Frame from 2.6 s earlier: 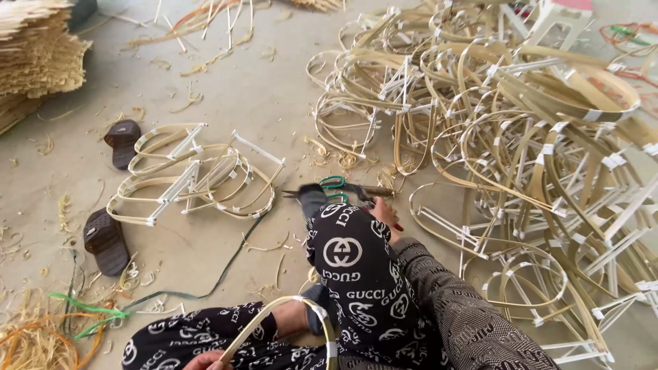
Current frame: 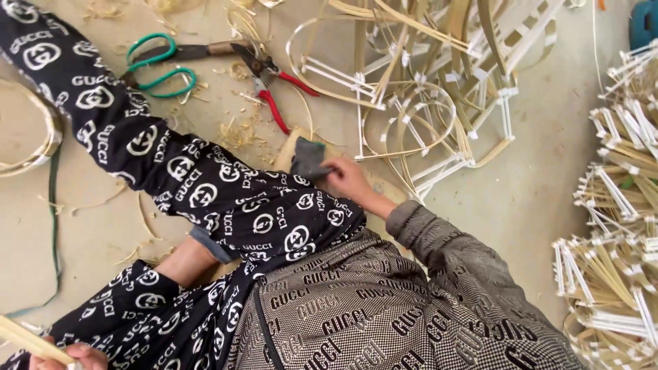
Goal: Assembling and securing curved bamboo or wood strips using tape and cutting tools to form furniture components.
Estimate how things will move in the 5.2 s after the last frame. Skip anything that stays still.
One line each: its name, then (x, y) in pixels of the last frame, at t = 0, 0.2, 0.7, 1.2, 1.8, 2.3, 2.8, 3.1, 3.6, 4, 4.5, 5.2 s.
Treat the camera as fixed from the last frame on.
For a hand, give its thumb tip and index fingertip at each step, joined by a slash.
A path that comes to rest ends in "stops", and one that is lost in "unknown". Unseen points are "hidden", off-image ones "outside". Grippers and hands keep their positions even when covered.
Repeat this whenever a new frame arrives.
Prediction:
U-shaped bamboo frame with white taped crossbars: (31, 341) (27, 348) outside (130, 294) (54, 269) (169, 312) (211, 280) (258, 265) (293, 325) (319, 290) (311, 325) (303, 335)
knife with dark blade and wooden handle: (204, 50) (204, 50) (250, 72) (244, 65) (337, 116) (308, 232) (351, 257) (359, 273) (345, 231) (331, 289) (352, 227) (349, 234)
small grey and green cloth: (307, 159) (332, 146) (342, 212) stops
left hand: outside/(39, 343) (38, 368)/(68, 350) outside/(82, 358) (148, 353)/(142, 333) (119, 350)/(124, 313) (157, 356)/(166, 313) (183, 337)/(190, 301) (194, 326)/(207, 299) (220, 363)/(237, 344) (201, 343)/(216, 322) outside/(235, 350) outside/(239, 365)
right hand: (330, 172)/(324, 156) (357, 141)/(351, 140) (255, 101)/(250, 86) (229, 81)/(223, 63) (265, 167)/(232, 149) (251, 308)/(236, 306) (233, 332)/(214, 317) (250, 332)/(238, 310) (255, 297)/(244, 279) (252, 353)/(227, 322) (262, 289)/(248, 272) (260, 299)/(249, 284)

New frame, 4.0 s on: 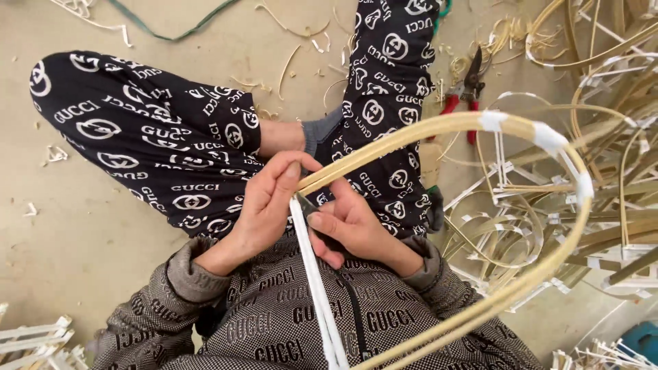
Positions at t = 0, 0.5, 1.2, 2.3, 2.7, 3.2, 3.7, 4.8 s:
U-shaped bamboo frame with white taped crossbars: (432, 242) (361, 248) (348, 248) (357, 254) (357, 258) (324, 278) (306, 280) (292, 288)
knife with dark blade and wooden handle: (327, 234) (374, 217) (350, 220) (323, 232) (313, 235) (316, 241) (315, 245) (297, 260)
left hand: (292, 167)/(312, 167) (255, 196)/(277, 197) (242, 207)/(265, 208) (265, 215)/(285, 220) (265, 229)/(286, 236) (229, 269)/(248, 271) (254, 251)/(286, 229) (245, 273)/(268, 248)
right hand: (314, 218)/(305, 174) (355, 187)/(350, 164) (341, 190)/(335, 170) (323, 202)/(318, 185) (317, 217)/(306, 205) (324, 216)/(314, 211) (320, 215)/(315, 220) (310, 240)/(296, 233)

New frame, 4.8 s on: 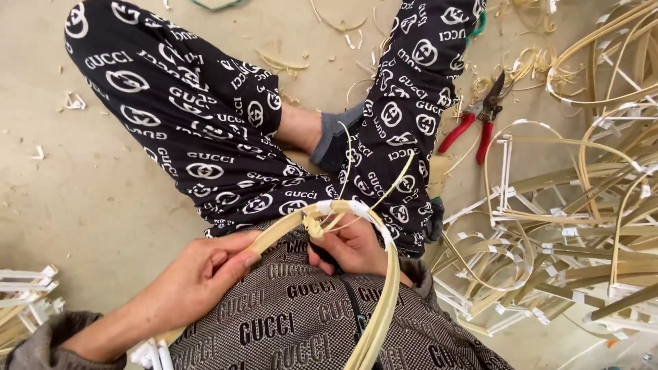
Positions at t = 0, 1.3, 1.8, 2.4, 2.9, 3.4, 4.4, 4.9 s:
U-shaped bamboo frame with white taped crossbars: (298, 283) hidden hidden (176, 118) (264, 166) (292, 218) (293, 241) (298, 259)
knife with dark blade and wooden handle: (324, 254) (320, 199) (333, 183) (423, 196) (404, 218) (369, 242) (376, 277) (374, 269)
right hand: (320, 238)/(306, 229) (311, 210)/(328, 173) (322, 186)/(320, 154) (441, 106)/(462, 68) (389, 154)/(374, 112) (344, 182)/(327, 171) (312, 195)/(304, 174) (313, 197)/(307, 174)

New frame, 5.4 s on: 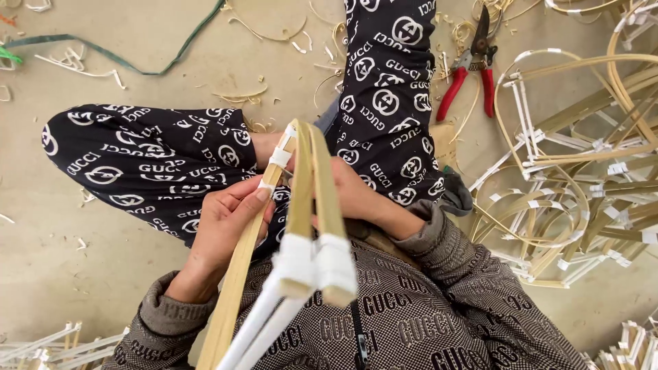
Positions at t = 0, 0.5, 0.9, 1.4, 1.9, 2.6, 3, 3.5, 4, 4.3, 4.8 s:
U-shaped bamboo frame with white taped crossbars: (283, 247) (283, 241) (230, 194) (290, 170) (296, 186) (303, 187) (309, 198) (288, 188) (267, 149) (320, 156) (309, 203)
knife with dark blade and wooden handle: (365, 232) (371, 242) (365, 235) (363, 237) (365, 239) (367, 240) (368, 231) (365, 239) (370, 222) (366, 244) (382, 221)
left hand: (264, 192)/(277, 177) (266, 193)/(281, 179) (261, 197)/(273, 192) (275, 194)/(288, 183) (272, 194)/(286, 185) (271, 195)/(283, 185) (268, 193)/(281, 184) (266, 197)/(281, 186) (269, 204)/(281, 195) (273, 191)/(290, 180) (260, 238)/(275, 231)
right hand: (295, 185)/(290, 174) (291, 191)/(280, 172) (300, 187)/(286, 156) (291, 191)/(276, 169) (295, 190)/(282, 180) (293, 191)/(278, 171) (293, 188)/(280, 178) (291, 192)/(282, 195) (306, 172)/(292, 155) (294, 193)/(289, 171) (323, 171)/(318, 153)

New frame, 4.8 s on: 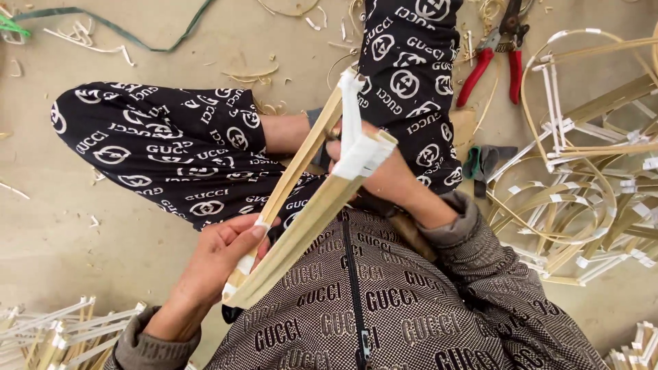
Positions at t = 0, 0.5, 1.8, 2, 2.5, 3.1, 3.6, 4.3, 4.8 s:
U-shaped bamboo frame with white taped crossbars: (314, 190) (337, 191) (312, 170) (338, 181) (332, 138) (372, 186) (334, 164) (316, 163) (350, 200)
knife with dark blade and wooden handle: (389, 212) (379, 197) (388, 214) (393, 220) (378, 236) (355, 226) (382, 229) (385, 228) (356, 218)
left hand: (263, 225)/(279, 218) (271, 187)/(285, 185) (277, 196)/(290, 188) (276, 184)/(289, 180) (282, 164)/(298, 170) (278, 187)/(295, 182) (269, 197)/(288, 194) (265, 203)/(282, 200) (269, 220)/(285, 212)
right hand: (329, 158)/(324, 139) (339, 145)/(342, 119) (337, 150)/(324, 136) (336, 155)/(331, 141) (312, 180)/(310, 151) (308, 189)/(301, 166) (324, 174)/(325, 147) (327, 170)/(320, 150) (319, 189)/(310, 170)

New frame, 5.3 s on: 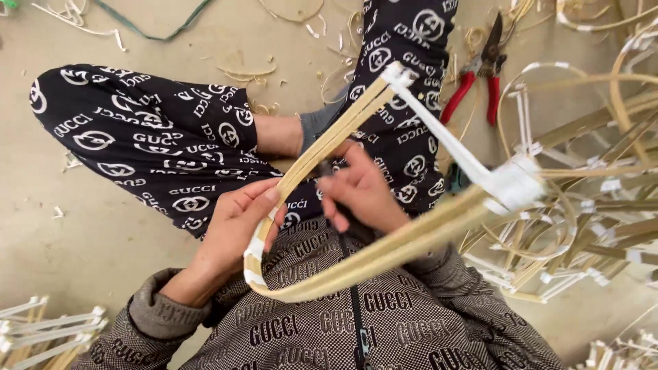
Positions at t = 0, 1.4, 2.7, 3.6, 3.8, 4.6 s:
U-shaped bamboo frame with white taped crossbars: (380, 195) (398, 236) (358, 274) (350, 271) (337, 278) (332, 283)
knife with dark blade and wooden handle: (352, 221) (341, 221) (330, 241) (337, 232) (345, 232) (345, 227)
left hand: (275, 193)/(291, 183) (285, 196)/(304, 197) (263, 236)/(287, 235) (258, 242)/(268, 262) (247, 258)/(267, 253) (241, 261)/(260, 263)
right hand: (324, 180)/(322, 155) (325, 202)/(332, 149) (314, 226)/(309, 200) (322, 213)/(317, 185) (326, 209)/(324, 186) (335, 202)/(329, 195)

